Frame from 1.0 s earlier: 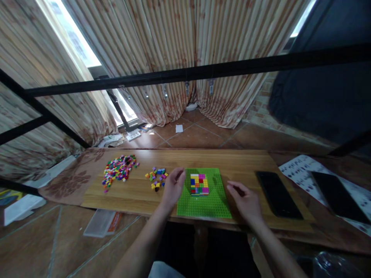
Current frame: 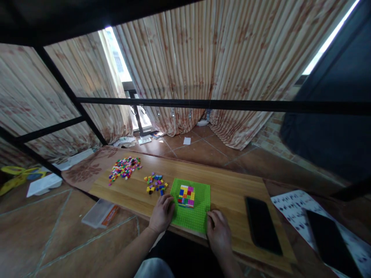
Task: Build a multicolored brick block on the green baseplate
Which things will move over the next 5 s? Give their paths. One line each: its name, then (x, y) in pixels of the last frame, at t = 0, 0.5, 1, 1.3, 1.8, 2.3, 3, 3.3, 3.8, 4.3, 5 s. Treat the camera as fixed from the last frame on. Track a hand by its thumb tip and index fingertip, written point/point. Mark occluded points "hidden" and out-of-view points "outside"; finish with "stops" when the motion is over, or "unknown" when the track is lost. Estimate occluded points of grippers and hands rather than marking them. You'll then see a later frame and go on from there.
dark blue brick: (162, 192) (162, 192) (162, 192) (162, 192) (162, 192) (161, 194) (166, 204) (175, 201) (185, 195) (198, 193) (192, 191)
left hand: (174, 205)/(176, 201) (173, 206)/(177, 202) (173, 207)/(176, 202) (151, 201)/(151, 197) (149, 195)/(151, 192) (150, 194)/(153, 189) (163, 209)/(167, 204) (171, 203)/(174, 202) (176, 189)/(179, 187) (177, 189)/(180, 188) (190, 187)/(192, 185)
right hand: (209, 217)/(205, 216) (209, 219)/(206, 217) (209, 220)/(207, 217) (209, 221)/(209, 218) (194, 220)/(196, 215) (160, 196)/(160, 194) (168, 206)/(166, 203) (176, 202)/(175, 199) (186, 191)/(184, 189) (200, 195)/(199, 193) (194, 193)/(192, 189)

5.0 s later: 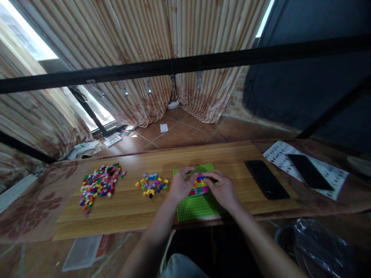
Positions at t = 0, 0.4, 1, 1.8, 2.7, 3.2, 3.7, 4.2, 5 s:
dark blue brick: hidden hidden hidden hidden hidden (159, 185) (193, 205) (204, 201) (201, 179)
left hand: (197, 174)/(198, 171) (199, 174)/(199, 173) (201, 176)/(203, 175) (188, 173)/(189, 169) (159, 193)/(161, 186) (156, 189)/(159, 185) (189, 211)/(192, 206) (202, 204)/(206, 203) (197, 179)/(194, 173)
right hand: (205, 179)/(201, 176) (210, 176)/(207, 174) (202, 175)/(201, 173) (216, 177)/(212, 178) (213, 198)/(212, 192) (214, 197)/(212, 192) (205, 206)/(202, 198) (208, 204)/(202, 201) (206, 181)/(203, 180)

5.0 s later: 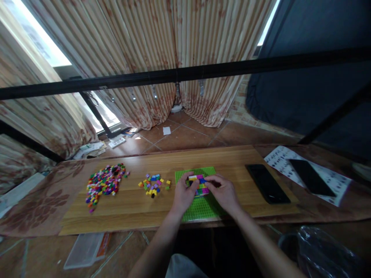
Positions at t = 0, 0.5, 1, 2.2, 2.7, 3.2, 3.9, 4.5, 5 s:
left hand: (198, 180)/(195, 175) (200, 180)/(196, 174) (203, 179)/(198, 175) (204, 178)/(200, 177) (203, 179)/(199, 177) (200, 182)/(197, 175) (189, 185)/(186, 179) (188, 200)/(185, 192) (156, 196)/(157, 188)
right hand: (207, 183)/(204, 182) (207, 179)/(206, 178) (206, 179)/(205, 179) (205, 178)/(204, 177) (205, 179)/(204, 178) (207, 177)/(204, 178) (214, 184)/(212, 183) (215, 195)/(213, 192) (215, 196)/(213, 193)

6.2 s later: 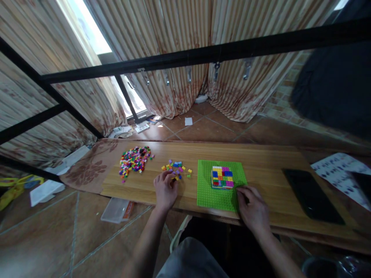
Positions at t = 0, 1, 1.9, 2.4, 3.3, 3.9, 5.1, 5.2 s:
left hand: (175, 181)/(176, 177) (173, 174)/(173, 173) (222, 171)/(226, 173) (223, 171)/(226, 172) (225, 168)/(224, 166) (227, 170)/(225, 168) (171, 174)/(170, 172) (170, 173)/(169, 170)

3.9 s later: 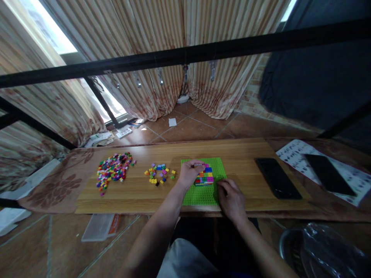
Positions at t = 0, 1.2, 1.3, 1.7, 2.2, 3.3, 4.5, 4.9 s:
lavender brick: hidden (161, 179) (161, 179) (162, 176) (162, 173) (202, 171) hidden hidden
left hand: (207, 167)/(205, 166) (153, 179)/(152, 177) (152, 178)/(151, 176) (161, 175)/(162, 174) (160, 175)/(163, 175) (203, 173)/(207, 171) (201, 170)/(197, 163) (201, 168)/(199, 162)

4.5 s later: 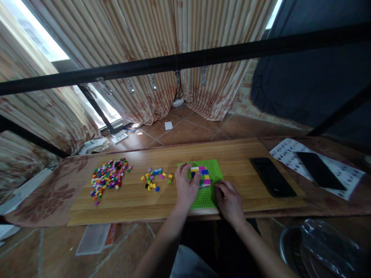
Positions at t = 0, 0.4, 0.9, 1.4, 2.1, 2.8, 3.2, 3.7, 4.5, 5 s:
magenta brick: hidden hidden hidden hidden hidden hidden hidden hidden (177, 178) (194, 174)
left hand: (197, 173)/(193, 166) (198, 171)/(195, 165) (198, 172)/(198, 167) (197, 171)/(195, 165) (201, 184)/(200, 174) (162, 194)/(162, 187) (155, 192)/(154, 187) (161, 178)/(160, 178) (177, 179)/(179, 179) (192, 172)/(196, 174)

